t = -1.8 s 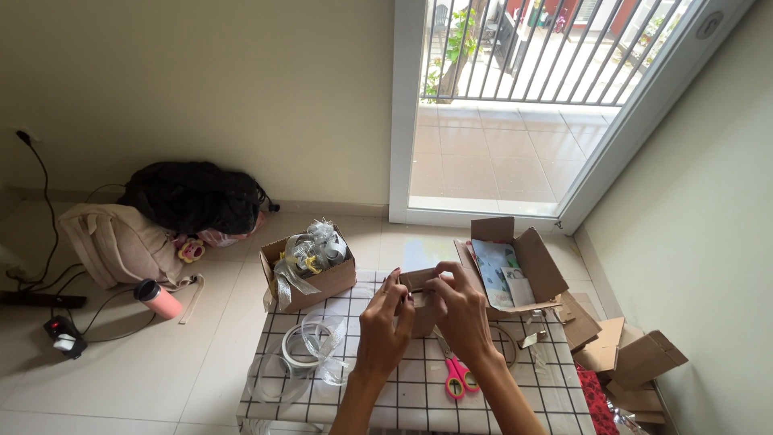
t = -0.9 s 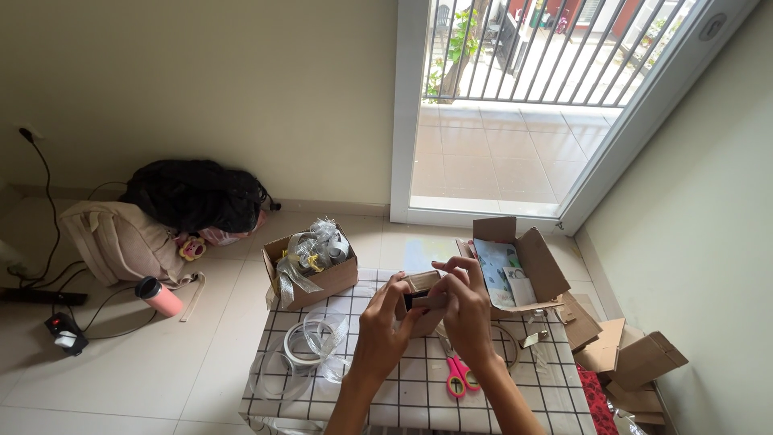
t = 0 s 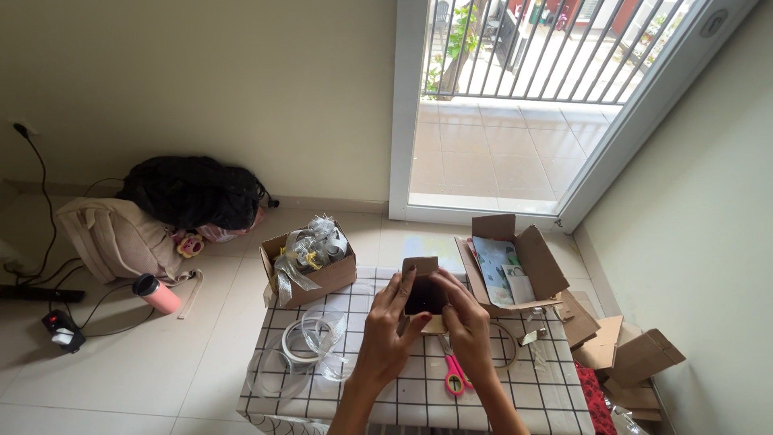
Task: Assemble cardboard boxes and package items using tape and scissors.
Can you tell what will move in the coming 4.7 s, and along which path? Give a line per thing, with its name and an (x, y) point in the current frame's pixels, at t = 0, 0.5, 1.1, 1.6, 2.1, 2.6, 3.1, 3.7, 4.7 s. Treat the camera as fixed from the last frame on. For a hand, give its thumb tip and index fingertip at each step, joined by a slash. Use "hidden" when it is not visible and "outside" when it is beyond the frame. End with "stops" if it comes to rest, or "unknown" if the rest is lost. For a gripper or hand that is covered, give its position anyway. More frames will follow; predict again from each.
small illustrated card: (519, 288) (519, 288) (519, 288) (519, 288) (519, 288) (519, 288) (524, 285) (506, 266) (423, 302)
left hand: (429, 313)/(411, 268) (436, 321)/(412, 273) (446, 327)/(420, 271) (453, 328)/(433, 278) (446, 331)/(437, 279) (444, 329)/(432, 280) (443, 330)/(433, 281) (441, 324)/(431, 276) (449, 326)/(416, 272)
right hand: (446, 310)/(433, 277) (448, 311)/(432, 275) (445, 303)/(429, 277) (448, 305)/(441, 270) (464, 297)/(458, 282) (521, 288)/(507, 274) (513, 286)/(519, 283) (515, 279)/(510, 238) (444, 288)/(429, 283)

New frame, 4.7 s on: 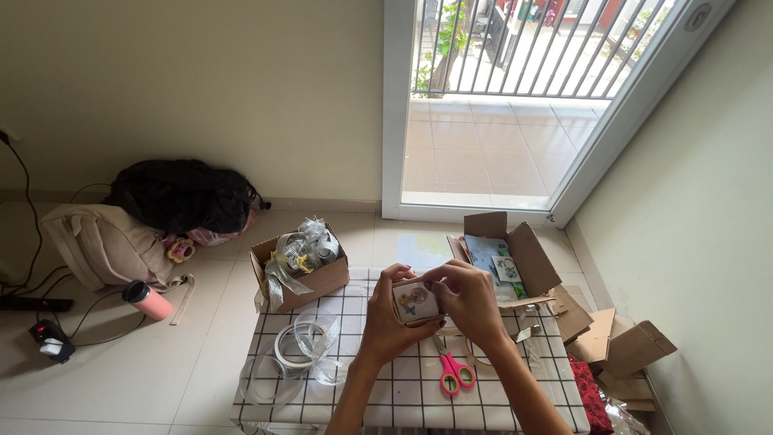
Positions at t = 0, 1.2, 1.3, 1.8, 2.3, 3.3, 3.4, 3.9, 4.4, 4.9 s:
small brown cardboard box: (417, 303) (413, 302) (414, 299) (411, 289) (408, 289) (407, 298) (407, 298) (403, 308) stops
left hand: (442, 324)/(408, 270) (440, 322)/(407, 273) (438, 322)/(405, 272) (427, 313)/(384, 275) (423, 311)/(402, 280) (411, 308)/(401, 280) (412, 314)/(400, 278) (406, 292)/(409, 277) (389, 300)/(380, 288) (379, 294)/(380, 285)
right hand: (437, 286)/(421, 281) (424, 294)/(415, 280) (428, 288)/(429, 259) (436, 291)/(443, 270) (431, 294)/(429, 272) (422, 310)/(413, 287) (430, 296)/(415, 284) (421, 287)/(405, 289) (415, 294)/(422, 271) (442, 278)/(441, 266)

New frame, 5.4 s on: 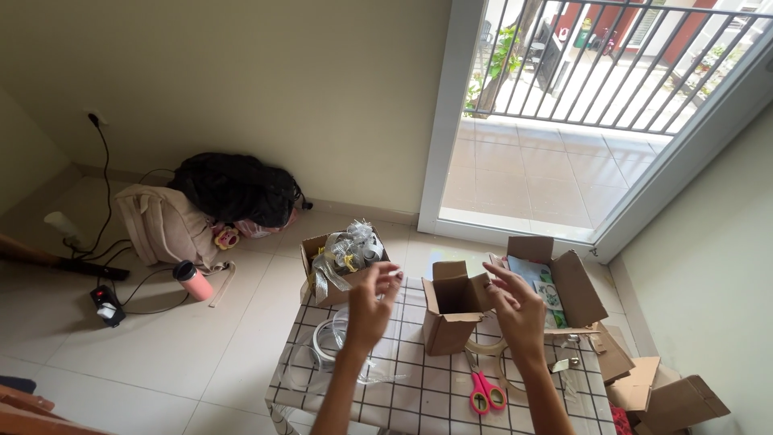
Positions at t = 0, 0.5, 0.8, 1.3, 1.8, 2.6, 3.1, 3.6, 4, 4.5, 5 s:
small gold ribbon piece: (349, 259) (349, 258) (354, 257) (361, 269) (370, 274) hidden hidden hidden hidden hidden hidden
left hand: (397, 280)/(399, 271) (349, 264)/(348, 251) (351, 261)/(349, 254) (360, 260)/(361, 258) (355, 261)/(358, 254) (345, 247)/(347, 231) (353, 237)/(356, 227) (368, 230)/(377, 227) (358, 231)/(360, 216) (375, 239)/(372, 235) (359, 247)/(364, 239)
right hand: (489, 286)/(489, 263) (479, 278)/(481, 260) (380, 302)/(369, 285) (365, 282)/(363, 270) (376, 284)/(374, 279) (381, 283)/(375, 254) (379, 294)/(369, 267) (381, 289)/(372, 264) (380, 279)/(376, 253) (373, 256)/(370, 233) (385, 267)/(379, 262)

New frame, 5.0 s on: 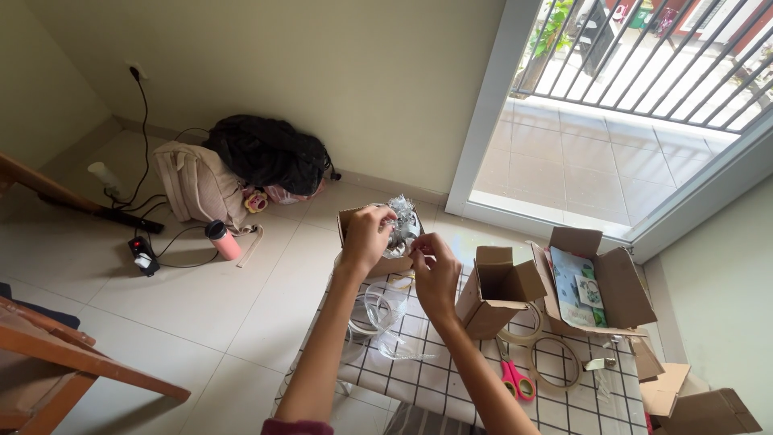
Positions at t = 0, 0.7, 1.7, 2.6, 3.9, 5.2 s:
crumpled silvery-white ribbon clump: (401, 211) (399, 217) (412, 288) (507, 281) (439, 272) (444, 267)
left hand: (392, 228)/(398, 221) (395, 237)/(398, 239) (389, 279)/(401, 253) (459, 273)/(457, 268) (444, 275)/(450, 262) (459, 286)/(449, 250)
right hand: (418, 252)/(412, 246) (409, 260)/(411, 254) (427, 295)/(436, 295) (528, 275)/(547, 272) (520, 282)/(522, 276) (465, 275)/(457, 270)

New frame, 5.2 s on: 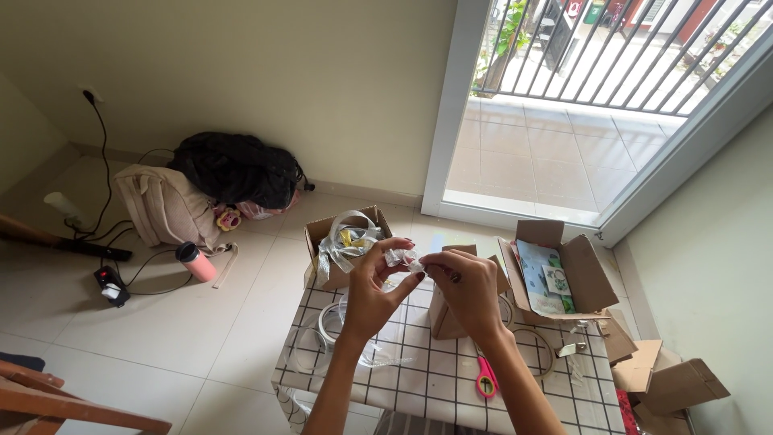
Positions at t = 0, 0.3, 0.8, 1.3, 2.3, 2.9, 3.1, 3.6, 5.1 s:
crumpled silvery-white ribbon clump: (403, 257) (394, 256) (384, 249) (409, 251) (431, 256) (440, 259) (461, 255) (519, 234) (441, 249)
translucent ribbon strip: hidden (413, 293) (391, 296) (388, 317) (395, 322) (398, 326) (399, 322) (399, 308) (398, 325)
left hand: (423, 276)/(411, 242) (409, 266)/(402, 244) (387, 256)/(383, 239) (418, 260)/(419, 242) (421, 258)/(430, 248) (430, 259)/(437, 250) (429, 256)/(433, 252) (408, 257)/(413, 251) (436, 260)/(453, 230)
right hand: (429, 265)/(421, 261) (434, 271)/(428, 267) (441, 279)/(438, 274) (429, 266)/(432, 240) (452, 253)/(452, 248) (452, 264)/(451, 252) (470, 256)/(473, 242) (528, 235)/(538, 219) (473, 261)/(471, 254)

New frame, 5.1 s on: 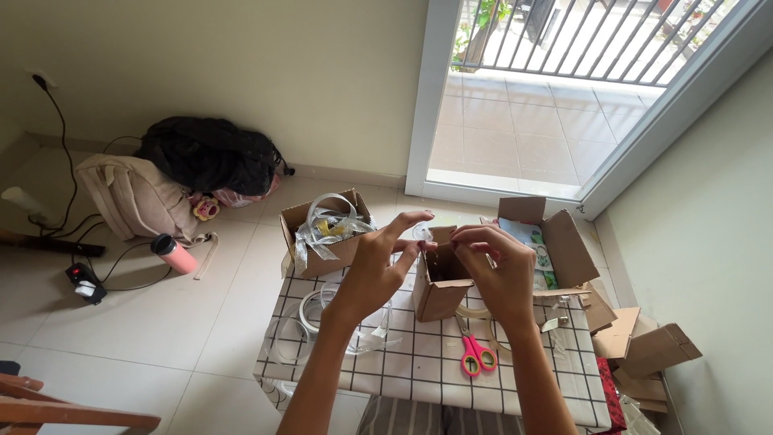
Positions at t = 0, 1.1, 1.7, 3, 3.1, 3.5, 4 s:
crumpled silvery-white ribbon clump: (422, 234) (431, 250) (443, 257) (441, 263) (441, 263) (442, 266) hidden
translucent ribbon strip: (379, 317) (376, 327) (379, 315) (379, 315) (380, 313) (371, 297) (369, 295)
left hand: (416, 247)/(432, 214) (435, 248)/(453, 227) (405, 267)/(412, 232) (410, 249)/(413, 244) (401, 248)/(406, 244) (360, 237)/(364, 229) (355, 213)/(358, 205)
right hand: (454, 245)/(452, 239) (434, 273)/(432, 241) (462, 254)/(451, 247) (428, 253)/(428, 254) (443, 247)/(441, 250) (458, 254)/(455, 235) (418, 266)/(409, 241)

